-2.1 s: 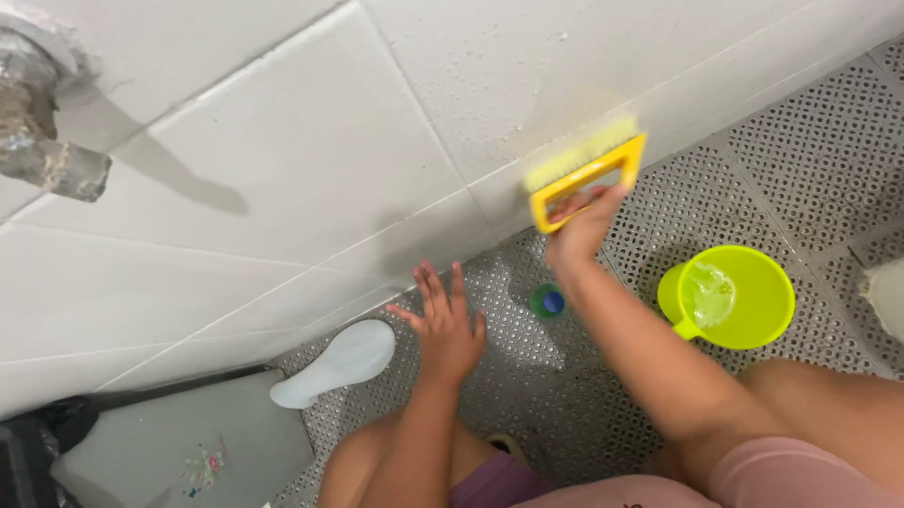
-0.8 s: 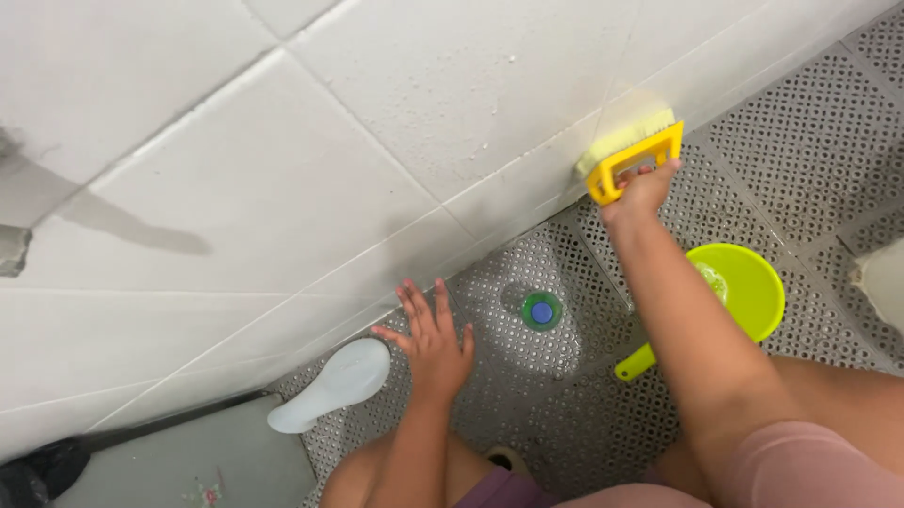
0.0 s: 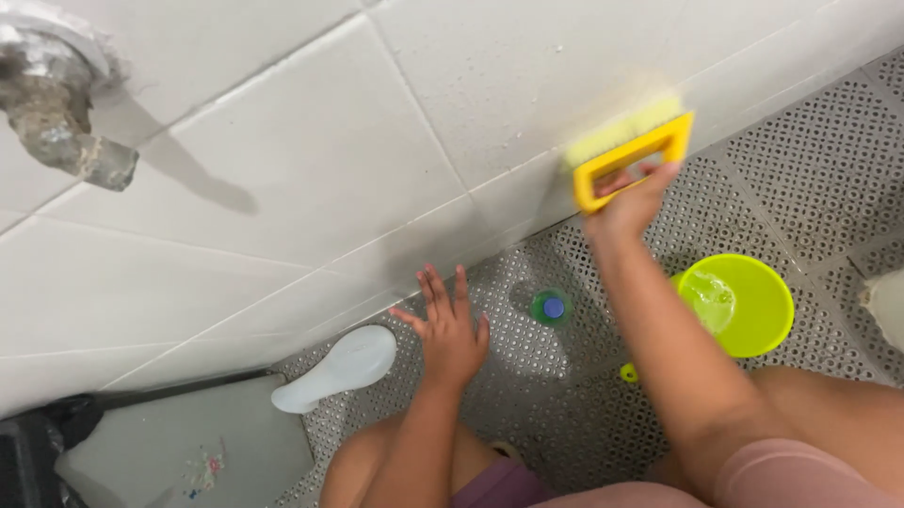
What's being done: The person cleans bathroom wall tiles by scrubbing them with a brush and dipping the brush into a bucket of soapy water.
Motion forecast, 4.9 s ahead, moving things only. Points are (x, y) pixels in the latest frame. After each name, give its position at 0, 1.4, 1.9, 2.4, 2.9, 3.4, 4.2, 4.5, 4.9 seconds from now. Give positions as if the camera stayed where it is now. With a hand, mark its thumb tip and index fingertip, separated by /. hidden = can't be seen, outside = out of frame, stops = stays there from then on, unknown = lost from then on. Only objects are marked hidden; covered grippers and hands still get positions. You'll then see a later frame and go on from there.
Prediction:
yellow scrub brush: (630, 154) (598, 151) (582, 141) (529, 158) (525, 154) (512, 164) (536, 187) (553, 140) (561, 177)
left hand: (483, 314)/(455, 268) (479, 312)/(450, 264) (478, 311)/(450, 264) (479, 312)/(454, 262) (484, 314)/(461, 261) (488, 314)/(467, 260) (496, 299)/(484, 245) (491, 294)/(493, 244) (495, 290)/(488, 247)
right hand: (677, 170)/(642, 169) (641, 171)/(613, 163) (622, 173)/(601, 157) (536, 216)/(542, 188) (524, 216)/(537, 192) (518, 218)/(532, 201) (535, 224)/(552, 196) (591, 192)/(577, 174) (558, 201)/(571, 160)

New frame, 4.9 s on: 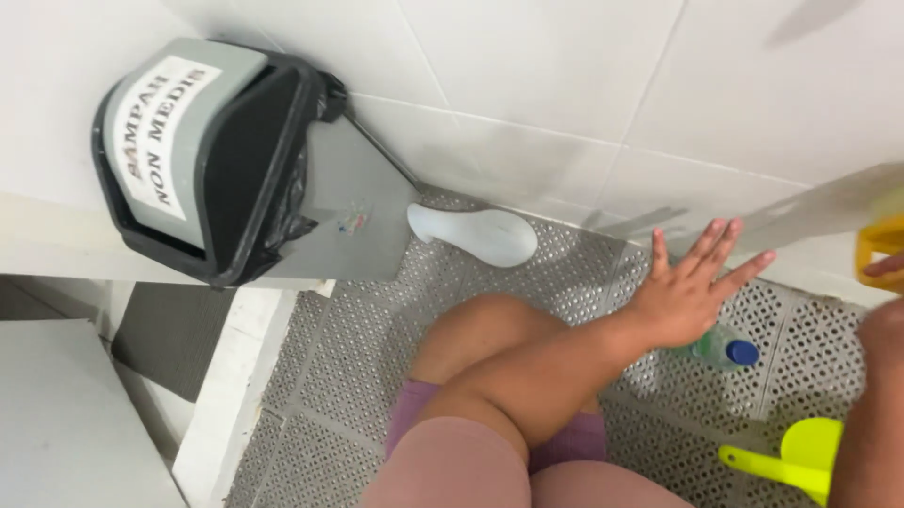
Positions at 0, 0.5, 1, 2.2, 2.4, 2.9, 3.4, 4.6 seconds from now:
yellow scrub brush: (883, 247) outside outside outside (836, 244) (859, 253) (846, 260) outside
left hand: (711, 297)/(773, 256) (729, 279)/(777, 230) (732, 285)/(785, 230) (703, 313)/(739, 260) (705, 314)/(742, 261) (711, 317)/(745, 261) (790, 276)/(817, 209) (786, 337)/(810, 278)
right hand: (867, 267)/(902, 240) outside (895, 273)/outside outside (816, 269)/(826, 263) (845, 280)/(856, 277) (829, 290)/(844, 283) outside

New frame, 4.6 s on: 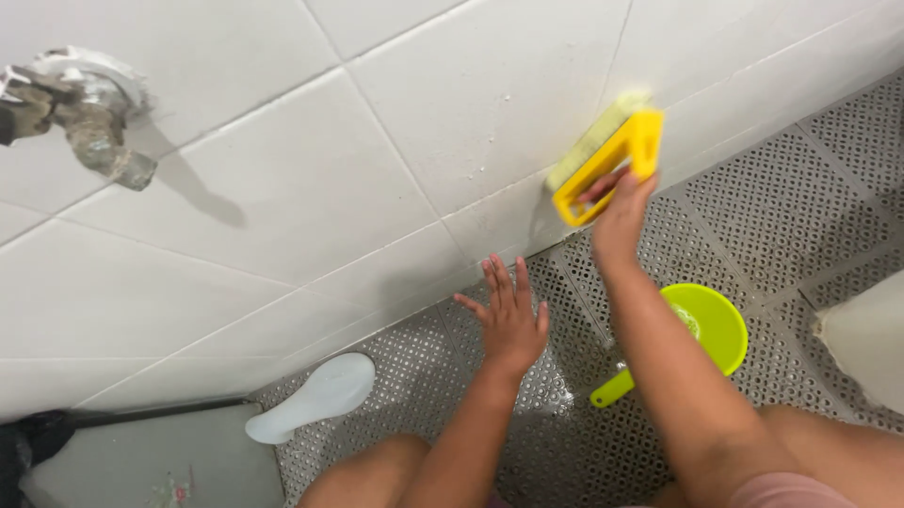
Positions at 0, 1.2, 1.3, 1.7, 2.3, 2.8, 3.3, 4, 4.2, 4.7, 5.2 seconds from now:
yellow scrub brush: (607, 159) (697, 136) (584, 212) (650, 178) (594, 220) (592, 223) (596, 224) (553, 244) (627, 199) (587, 230) (603, 216)
left hand: (543, 308)/(517, 263) (550, 303)/(532, 267) (553, 308)/(532, 273) (543, 306)/(523, 273) (545, 306)/(528, 272) (548, 313)/(534, 274) (550, 314)/(538, 274) (532, 328)/(527, 283) (512, 345)/(509, 302) (506, 355)/(490, 316) (504, 349)/(489, 308)
right hand: (631, 177)/(621, 171) (721, 155)/(696, 160) (611, 220)/(609, 212) (684, 183)/(664, 188) (619, 229)/(612, 225) (615, 222)/(610, 221) (620, 223)/(598, 227) (581, 243)/(564, 245) (642, 205)/(622, 208) (592, 234)/(574, 228) (622, 220)/(611, 222)

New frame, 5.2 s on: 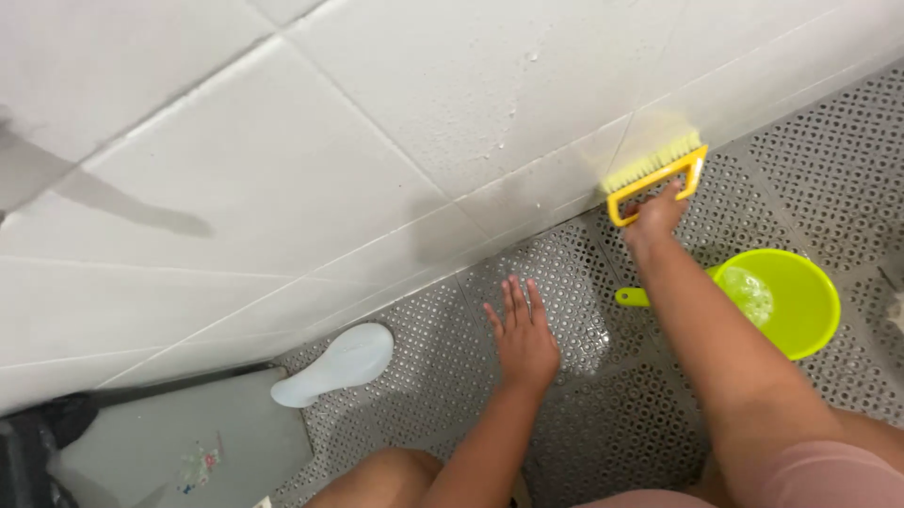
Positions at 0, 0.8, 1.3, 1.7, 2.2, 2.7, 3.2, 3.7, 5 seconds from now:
yellow scrub brush: (654, 178) (582, 207) (574, 216) (532, 234) (527, 237) (521, 238) (541, 223) (521, 226) (569, 230)
left hand: (541, 324)/(526, 280) (545, 326)/(521, 284) (546, 329)/(521, 287) (548, 328)/(526, 282) (541, 329)/(518, 280) (537, 324)/(517, 274) (543, 326)/(519, 278) (539, 325)/(505, 282) (535, 326)/(511, 284)
right hand: (677, 182)/(662, 184) (612, 209)/(590, 213) (596, 216)/(575, 220) (545, 238)/(525, 245) (545, 235)/(528, 245) (539, 237)/(522, 242) (563, 222)/(540, 224) (547, 227)/(520, 229) (571, 228)/(575, 217)

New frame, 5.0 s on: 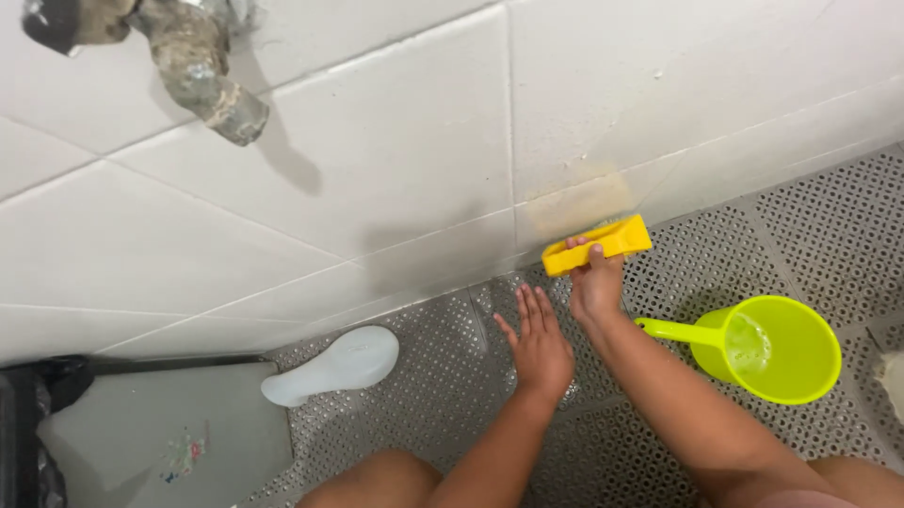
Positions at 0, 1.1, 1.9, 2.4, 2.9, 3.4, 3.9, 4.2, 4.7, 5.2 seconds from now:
yellow scrub brush: (596, 244) (581, 226) (557, 193) (547, 187) (560, 153) (571, 155) (638, 134) (598, 203) (653, 158) (686, 160)
left hand: (556, 335)/(536, 291) (556, 336)/(535, 288) (567, 349)/(535, 297) (547, 319)/(505, 265) (512, 307)/(485, 254) (524, 319)/(502, 266) (526, 321)/(507, 266) (535, 319)/(517, 266) stops
right hand: (599, 242)/(603, 232) (578, 252)/(575, 250) (558, 236)/(556, 235) (550, 232)/(551, 225) (564, 206)/(562, 197) (579, 199)/(579, 192) (649, 173)/(638, 166) (601, 218)/(605, 213) (664, 167)/(667, 166) (676, 150)/(720, 146)

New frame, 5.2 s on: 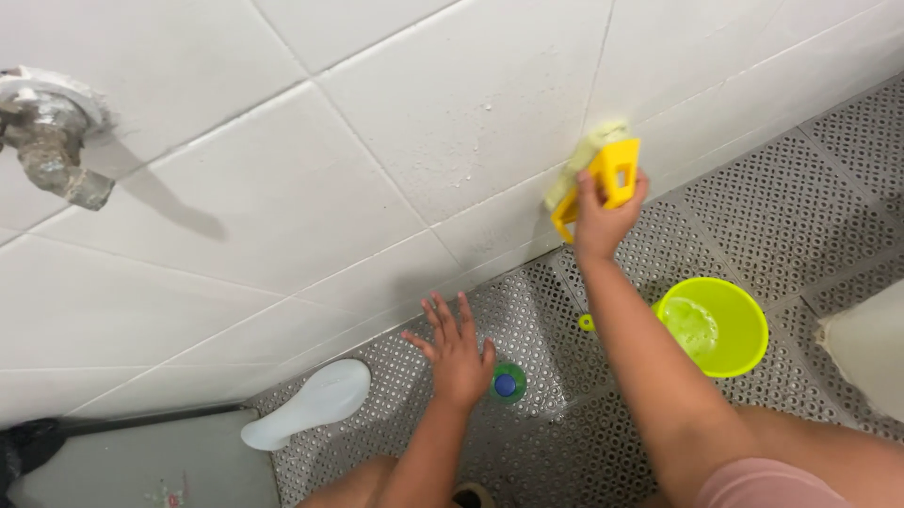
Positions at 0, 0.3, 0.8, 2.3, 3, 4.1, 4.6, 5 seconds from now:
yellow scrub brush: (596, 181) (604, 179) (616, 177) (574, 179) (664, 84) (420, 215) stops
left hand: (489, 339)/(458, 293) (495, 343)/(467, 296) (503, 340)/(474, 292) (433, 225)/(395, 192) (427, 234)/(397, 206) (442, 296)/(391, 248) (444, 301)/(393, 256) (446, 302)/(394, 259)
right hand: (584, 173)/(624, 164) (587, 180)/(625, 170) (605, 167)/(637, 163) (555, 198)/(593, 172) (634, 91)/(689, 80) (416, 231)/(446, 175) (415, 236)/(450, 185) (408, 237)/(445, 189)

